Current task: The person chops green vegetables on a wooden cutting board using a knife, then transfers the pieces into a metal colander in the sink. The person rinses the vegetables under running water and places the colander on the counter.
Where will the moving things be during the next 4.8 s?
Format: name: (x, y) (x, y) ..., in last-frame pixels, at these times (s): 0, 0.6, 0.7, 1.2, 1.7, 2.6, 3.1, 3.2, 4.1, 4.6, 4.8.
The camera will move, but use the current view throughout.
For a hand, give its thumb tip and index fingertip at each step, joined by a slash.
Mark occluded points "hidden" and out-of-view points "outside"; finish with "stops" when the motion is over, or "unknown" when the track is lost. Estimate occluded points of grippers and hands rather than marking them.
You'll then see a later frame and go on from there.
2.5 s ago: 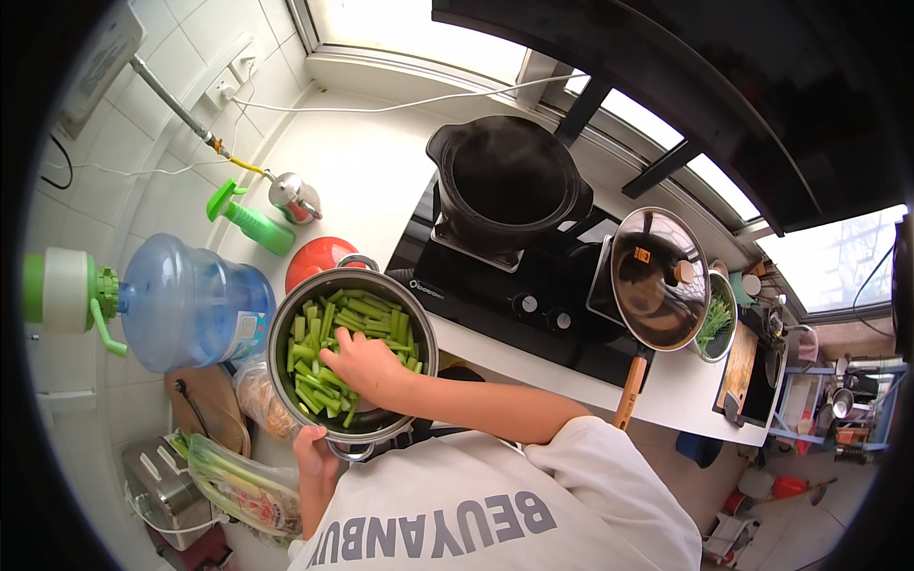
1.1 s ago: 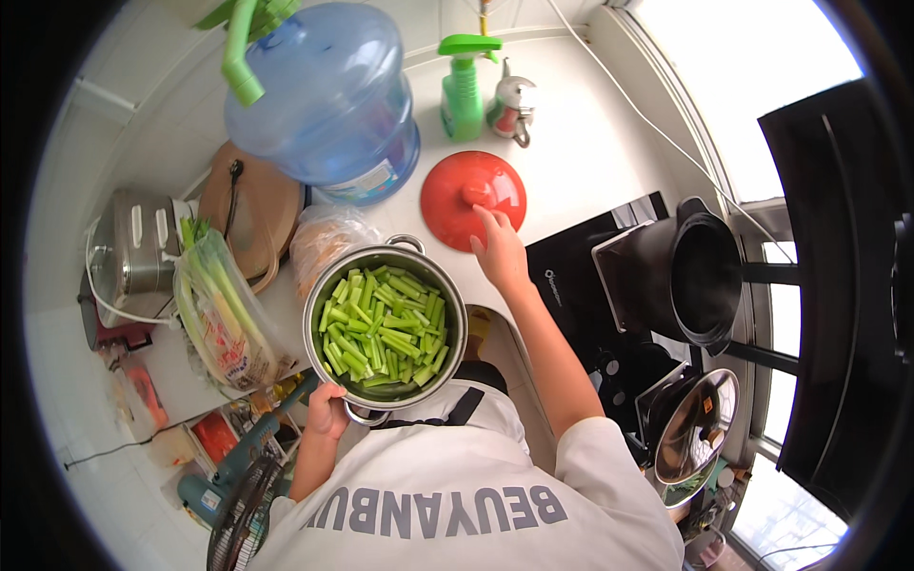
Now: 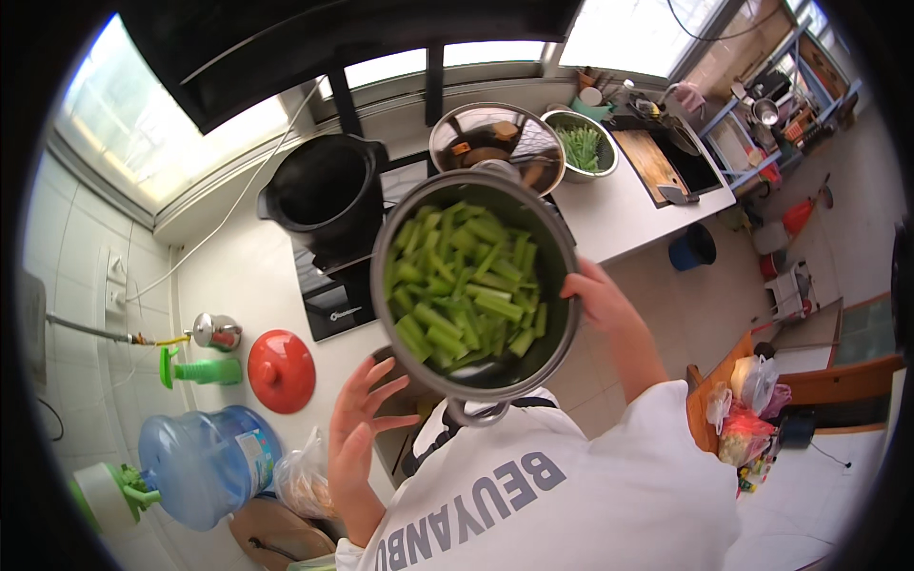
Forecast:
steel pot of chopped celery: (474, 285) (567, 268) (572, 260) (555, 230) stops
cleaver with dark handle: (676, 196) (676, 196) (676, 196) (676, 196) (676, 196) (676, 196) (656, 197) (661, 193) (674, 160) (664, 161) (665, 164)
left hand: (365, 413)/(367, 358) (344, 331)/(342, 315) (373, 316)/(372, 298) (414, 312)/(416, 300) (506, 298)/(514, 289) (674, 213)/(674, 211) (656, 151)/(655, 150) (658, 147)/(657, 146) (644, 145)/(636, 130) (615, 217)/(601, 205) (614, 234)/(596, 222)
right hand: (561, 284)/(546, 264) (595, 298)/(593, 291) (594, 289)/(594, 283) (571, 263)/(574, 262) (582, 388)/(584, 389) (677, 239)/(676, 224) (665, 215)/(663, 211) (671, 215)/(669, 209) (672, 187)/(672, 178) (662, 181)/(660, 175) (664, 178)/(662, 180)

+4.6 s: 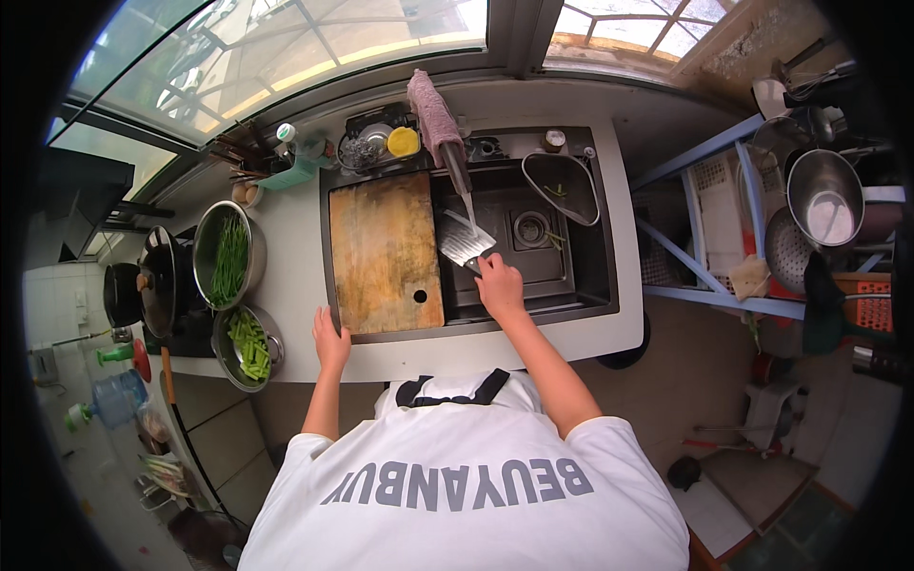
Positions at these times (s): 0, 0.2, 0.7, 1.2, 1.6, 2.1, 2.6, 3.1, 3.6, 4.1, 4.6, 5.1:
cleaver with dark handle: (468, 246) (484, 247) (503, 250) (446, 288) (360, 299) (303, 321) (305, 304) (295, 313) (319, 306) (329, 292) (308, 291) (293, 298)
left hand: (343, 326)/(328, 304) (351, 342)/(326, 321) (359, 343)/(330, 319) (417, 319)/(446, 338) (369, 322)/(380, 332) (317, 359)/(317, 370) (314, 348)/(312, 358) (306, 352)/(304, 363) (322, 351)/(319, 362) (332, 336)/(329, 348) (311, 334)/(310, 346) unknown
right hand: (479, 272)/(484, 258) (495, 263)/(498, 262) (524, 269)/(512, 271) (453, 330)/(470, 304) (467, 298)/(449, 288) (522, 218)/(512, 206) (329, 225)/(337, 193) (529, 216)/(520, 216) (486, 244)/(486, 240) (454, 315)/(467, 286) (476, 247)/(495, 244) (449, 309)/(479, 277)

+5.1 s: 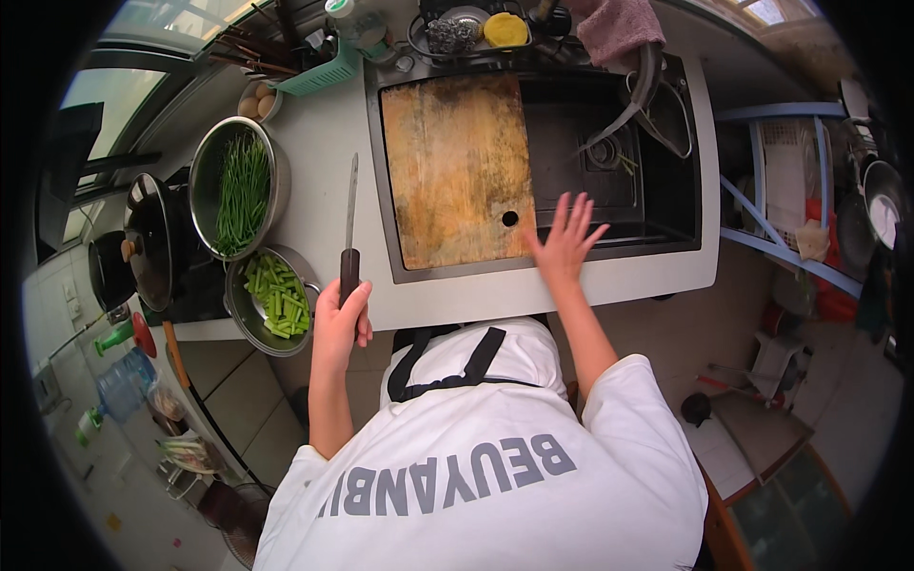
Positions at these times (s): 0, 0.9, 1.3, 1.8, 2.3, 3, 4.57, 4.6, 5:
cleaver with dark handle: (336, 233) (291, 255) (287, 253) (296, 250) (366, 220) (429, 177) (423, 160) stops
right hand: (526, 235)/(564, 200) (324, 241)/(314, 200) (489, 152)/(514, 123) (540, 154)/(546, 157) (591, 146)/(577, 141) (590, 138)/(565, 131) (532, 242)/(510, 226) (521, 239)/(501, 223) (564, 160)/(567, 145)

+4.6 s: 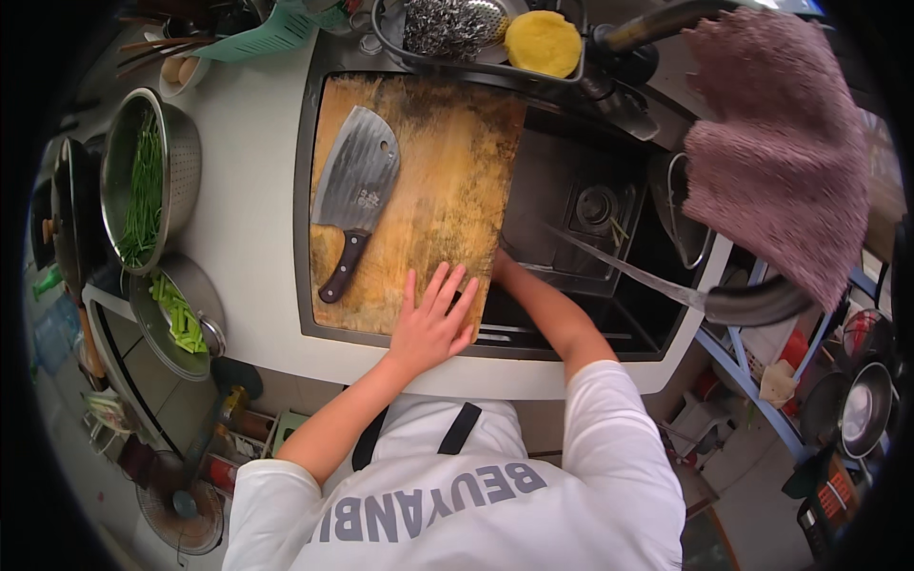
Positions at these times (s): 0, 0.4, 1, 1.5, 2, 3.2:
bunch of green vegetable scraps: (617, 231) (617, 231) (621, 232) (607, 218) (591, 204) (601, 207)
left hand: (462, 324)/(467, 284) (467, 324)/(474, 282) (462, 320)/(470, 277) (455, 318)/(463, 277) (449, 317)/(459, 277) (447, 311)/(458, 273)
right hand: (466, 273)/(448, 248) (542, 202)/(553, 185) (593, 216)/(612, 210) (584, 225)/(583, 209) (556, 232)/(555, 226) (591, 230)/(595, 222)

